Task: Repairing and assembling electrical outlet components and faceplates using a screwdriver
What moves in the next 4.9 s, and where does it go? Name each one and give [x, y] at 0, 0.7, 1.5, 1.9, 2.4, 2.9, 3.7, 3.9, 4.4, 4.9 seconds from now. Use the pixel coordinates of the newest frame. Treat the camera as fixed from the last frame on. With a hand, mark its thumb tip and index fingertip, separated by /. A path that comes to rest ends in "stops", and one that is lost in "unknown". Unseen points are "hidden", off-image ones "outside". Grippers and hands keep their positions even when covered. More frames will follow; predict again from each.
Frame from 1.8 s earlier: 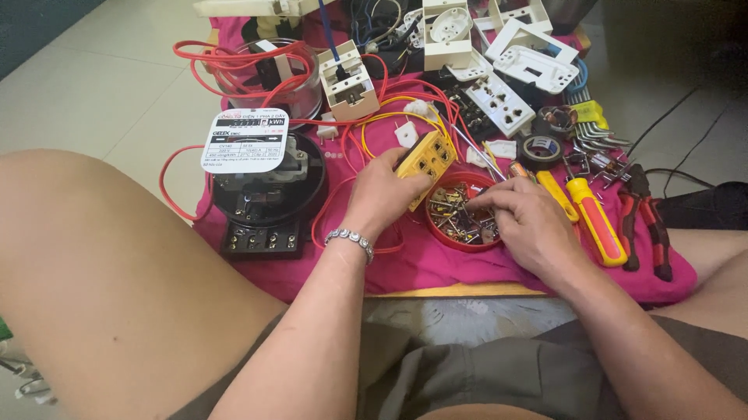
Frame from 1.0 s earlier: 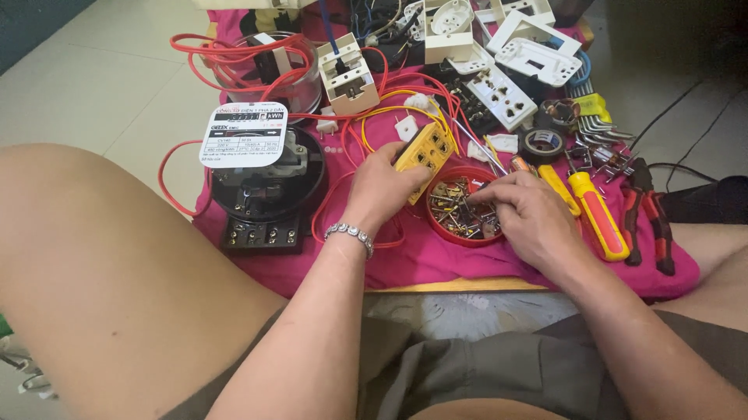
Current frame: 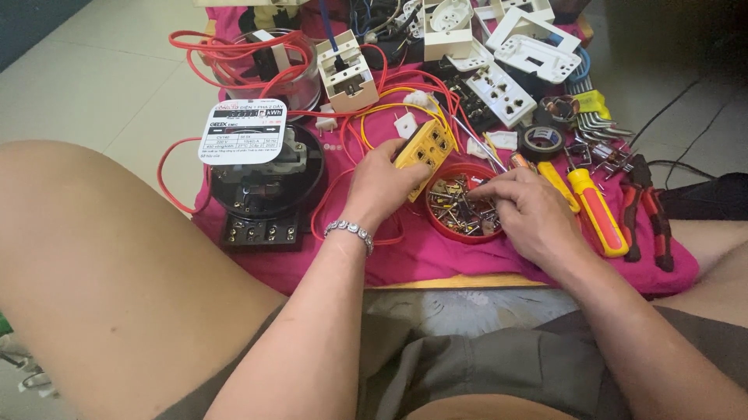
right hand: [506, 201]/[474, 199] [492, 203]/[459, 194] [487, 201]/[450, 191] [486, 201]/[454, 183] [521, 195]/[484, 190] [516, 196]/[479, 191] [525, 192]/[493, 193] [501, 196]/[480, 190] [468, 195]/[466, 192] [471, 188]/[473, 187]

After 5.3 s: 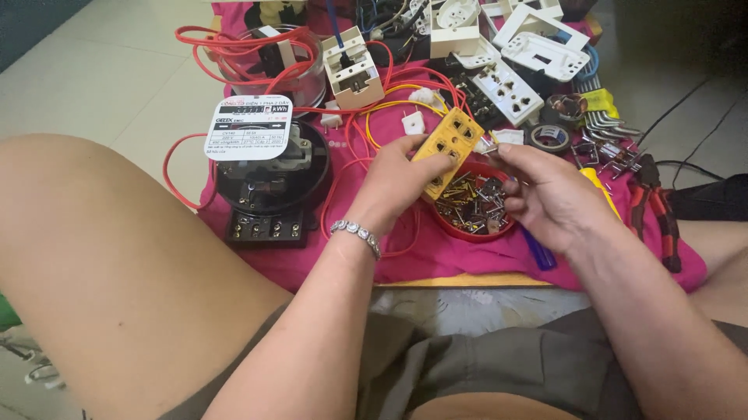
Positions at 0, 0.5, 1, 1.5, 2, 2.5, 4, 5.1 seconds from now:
yellow socket strip: [446, 152] [457, 162] [462, 168] [423, 154] [427, 153] stops
small metal screw: [493, 140] [471, 148] hidden hidden hidden hidden hidden hidden
left hand: [448, 162]/[427, 142] [462, 173]/[441, 152] [469, 182]/[447, 155] [425, 158]/[417, 148] [435, 159]/[412, 146] [437, 160]/[412, 148] [430, 161]/[422, 149] [431, 162]/[424, 150]
right hand: [498, 150]/[497, 150] [480, 145]/[481, 138] [477, 153]/[496, 143] [521, 174]/[513, 167] [507, 194]/[483, 193] [514, 191]/[487, 192] [530, 181]/[506, 184] [505, 176]/[512, 178]

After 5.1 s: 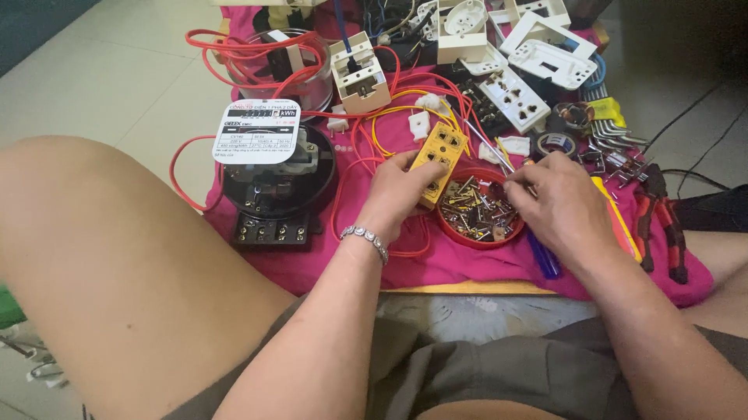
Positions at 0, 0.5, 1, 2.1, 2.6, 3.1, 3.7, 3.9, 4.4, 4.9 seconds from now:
small metal screw: hidden [510, 185] [506, 169] [507, 186] hidden hidden hidden hidden hidden hidden
right hand: [510, 185]/[518, 187] [523, 181]/[525, 187] [517, 177]/[511, 165] [516, 197]/[513, 185] [507, 195]/[499, 185] [495, 192]/[493, 184] [507, 188]/[499, 182] [503, 190]/[491, 187] [505, 193]/[485, 191] [501, 200]/[475, 205]

